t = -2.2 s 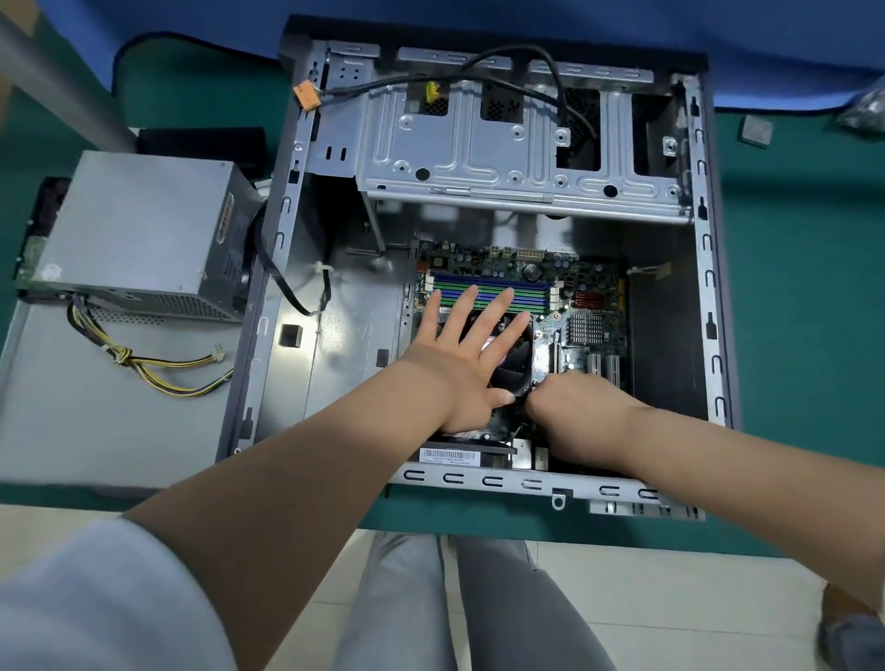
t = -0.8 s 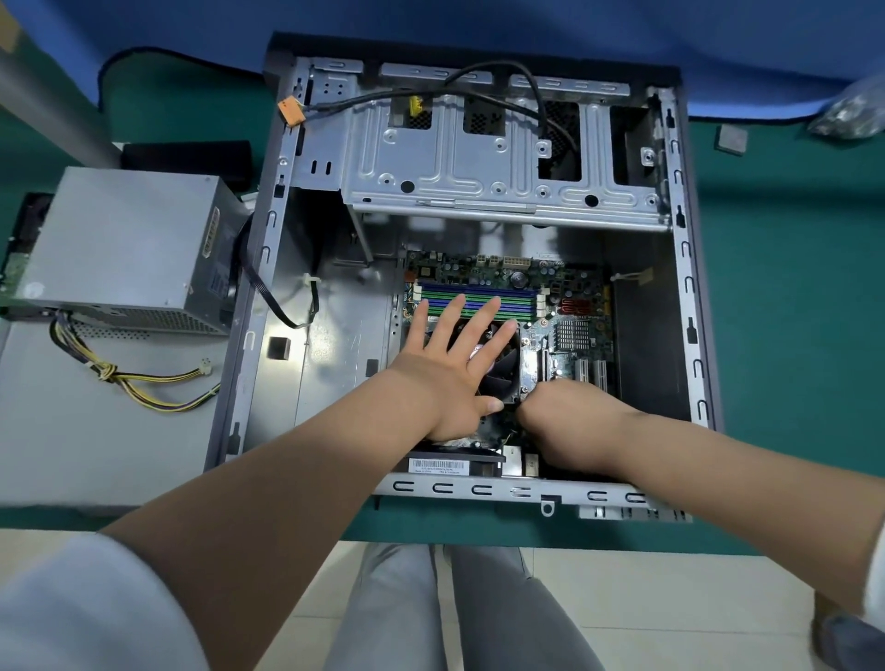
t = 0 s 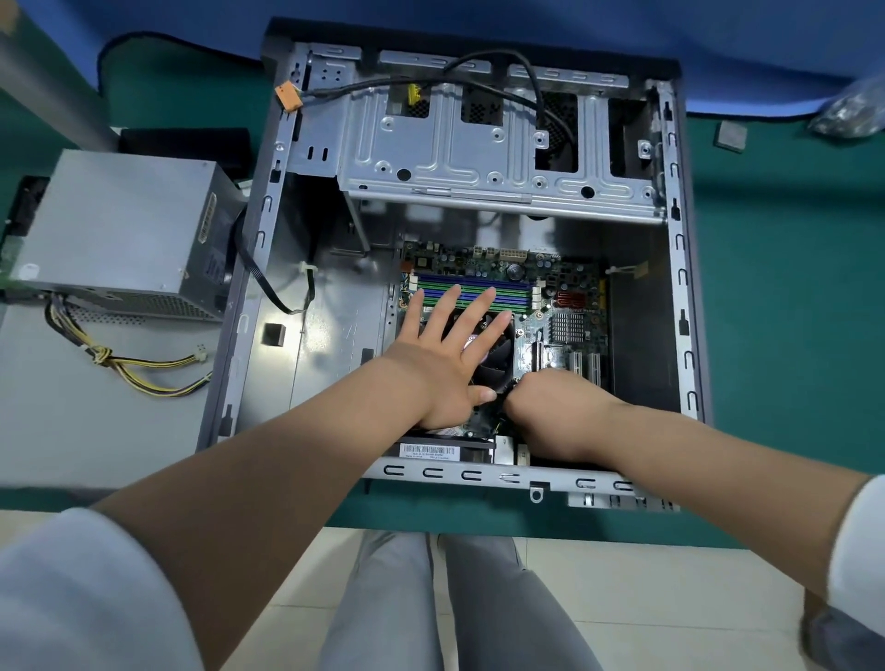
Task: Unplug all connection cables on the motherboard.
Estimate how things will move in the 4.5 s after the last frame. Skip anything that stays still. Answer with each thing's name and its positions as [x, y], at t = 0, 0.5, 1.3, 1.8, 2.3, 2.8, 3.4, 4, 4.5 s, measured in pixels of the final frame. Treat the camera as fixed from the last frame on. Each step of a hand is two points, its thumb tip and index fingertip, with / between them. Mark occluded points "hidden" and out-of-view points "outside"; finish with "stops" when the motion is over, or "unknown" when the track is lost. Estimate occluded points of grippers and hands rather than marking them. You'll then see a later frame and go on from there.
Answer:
thin multicolored fan cable: [499, 416] [500, 419] [503, 418] [501, 417] [503, 417] [503, 419] [506, 420] [510, 392] [518, 396]
black sleeved fan cable: hidden hidden hidden hidden hidden hidden hidden [420, 425] [404, 401]
left hand: [492, 381]/[503, 306] [492, 379]/[504, 304] [494, 380]/[506, 305] [492, 380]/[505, 306] [493, 380]/[504, 306] [492, 379]/[503, 305] [494, 378]/[505, 304] [495, 374]/[508, 301] [409, 394]/[392, 367]
right hand: [531, 415]/[531, 419] [535, 414]/[543, 418] [534, 413]/[540, 419] [531, 411]/[532, 419] [536, 413]/[539, 419] [537, 414]/[539, 419] [539, 415]/[540, 423] [526, 379]/[533, 376] [552, 376]/[557, 372]

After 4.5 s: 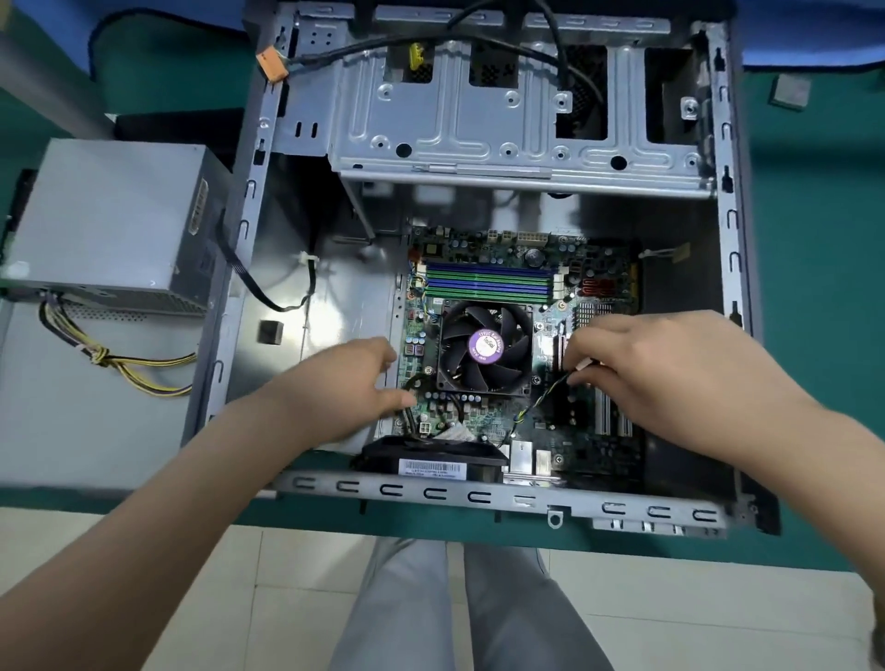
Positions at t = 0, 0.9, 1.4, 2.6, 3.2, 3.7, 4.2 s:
black sleeved fan cable: [411, 404] [414, 399] [404, 384] [406, 408] [403, 388] stops
left hand: [417, 396]/[399, 365] [396, 406]/[390, 401] [389, 383]/[391, 386] [388, 389]/[390, 398] [380, 382]/[376, 387] [381, 368]/[380, 367] [383, 364]/[386, 366]
right hand: [576, 379]/[581, 374] [476, 417]/[429, 374] [455, 403]/[434, 407] [441, 401]/[443, 412] [438, 396]/[443, 415] [442, 396]/[445, 411] [441, 398]/[439, 417]

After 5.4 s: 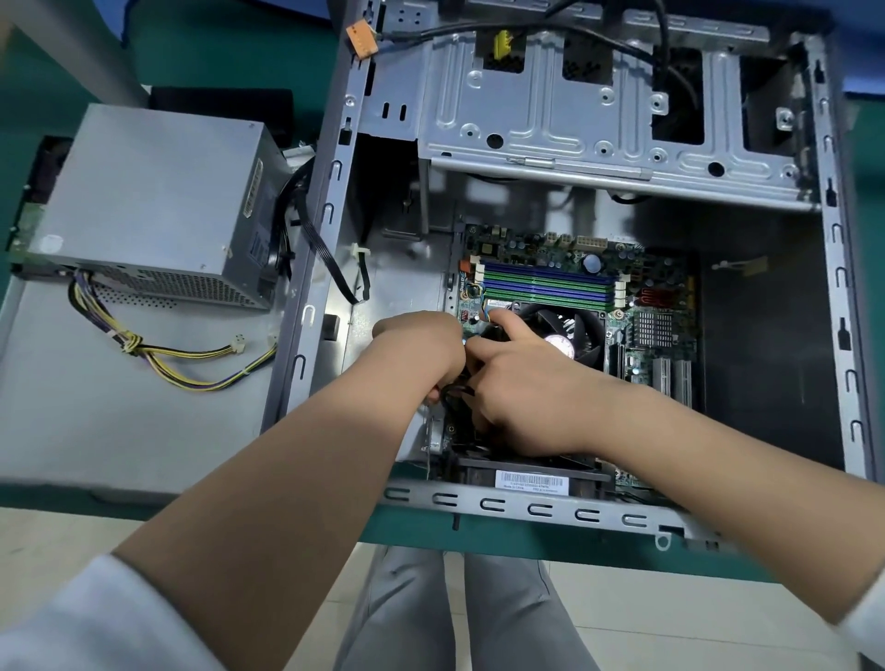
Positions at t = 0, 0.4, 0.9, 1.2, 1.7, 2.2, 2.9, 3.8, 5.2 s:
black sleeved fan cable: [458, 393] [459, 394] [460, 391] [457, 391] [462, 384] [461, 387] [459, 388] [457, 387] [440, 409]
left hand: [425, 359]/[439, 363] [427, 360]/[439, 362] [434, 361]/[442, 363] [432, 358]/[441, 361] [427, 378]/[438, 371] [429, 369]/[438, 365] [432, 365]/[439, 368] [431, 367]/[437, 367] [389, 342]/[373, 312]
right hand: [492, 406]/[493, 419] [503, 405]/[509, 418] [495, 404]/[502, 415] [498, 406]/[503, 417] [502, 406]/[496, 418] [506, 409]/[503, 423] [498, 410]/[500, 421] [497, 417]/[495, 427] [523, 318]/[505, 297]

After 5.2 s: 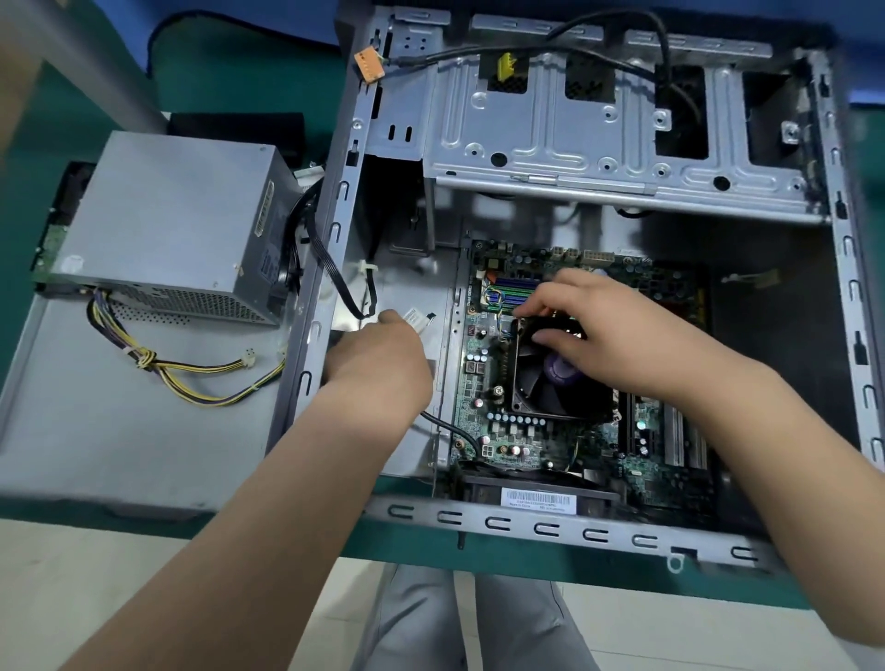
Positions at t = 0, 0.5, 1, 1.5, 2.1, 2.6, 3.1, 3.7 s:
left hand: [395, 357]/[380, 327] [497, 301]/[475, 247] [542, 323]/[502, 271] [541, 333]/[476, 266] [493, 272]/[482, 294] [480, 278]/[485, 291] [415, 294]/[437, 289] [418, 284]/[437, 288]
right hand: [529, 332]/[510, 311] [626, 321]/[622, 283] [617, 337]/[619, 289] [644, 318]/[640, 281] [609, 302]/[626, 302] [621, 303]/[626, 294] [587, 188]/[580, 150] [580, 174]/[580, 178]

